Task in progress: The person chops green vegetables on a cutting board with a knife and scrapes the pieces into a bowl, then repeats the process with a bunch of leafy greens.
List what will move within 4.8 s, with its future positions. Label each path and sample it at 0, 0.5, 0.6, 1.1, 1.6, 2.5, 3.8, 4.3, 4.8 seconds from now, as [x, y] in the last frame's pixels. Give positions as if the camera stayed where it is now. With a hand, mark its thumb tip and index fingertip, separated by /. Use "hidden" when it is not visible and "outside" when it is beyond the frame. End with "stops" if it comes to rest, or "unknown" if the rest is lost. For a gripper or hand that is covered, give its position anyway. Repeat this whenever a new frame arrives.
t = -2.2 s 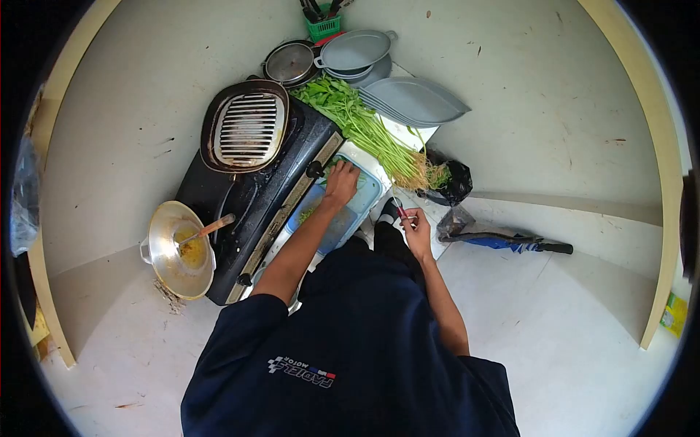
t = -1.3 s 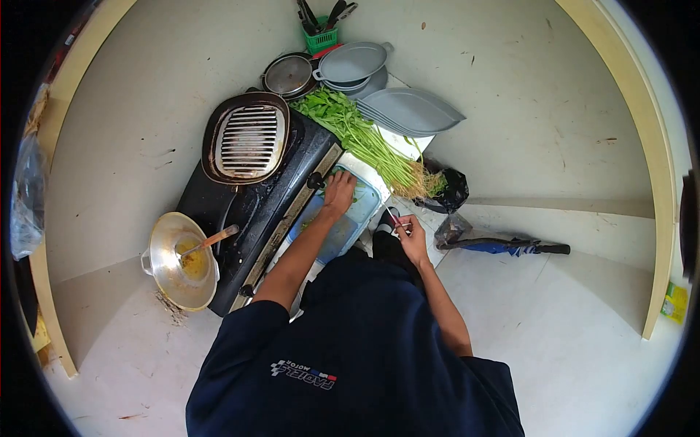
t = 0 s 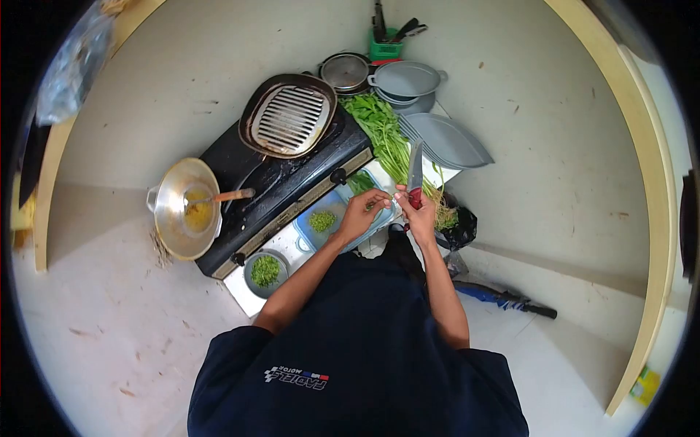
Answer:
kitchen knife with red handle: [416, 180] [400, 180] [400, 183] [371, 220] [351, 230] [341, 243] stops
small bunch of green leaves: [372, 205] [377, 217] [376, 223] [345, 267] [320, 250] [317, 243] stops
left hand: [388, 202]/[389, 201] [389, 214]/[390, 216] [390, 219]/[390, 221] [348, 262]/[346, 258] [322, 254]/[321, 248] stops
right hand: [397, 195]/[397, 190] [396, 199]/[396, 198] [397, 202]/[397, 201] [383, 229]/[388, 230] [360, 236]/[368, 230] [349, 250]/[360, 245] [344, 250]/[354, 245] stops

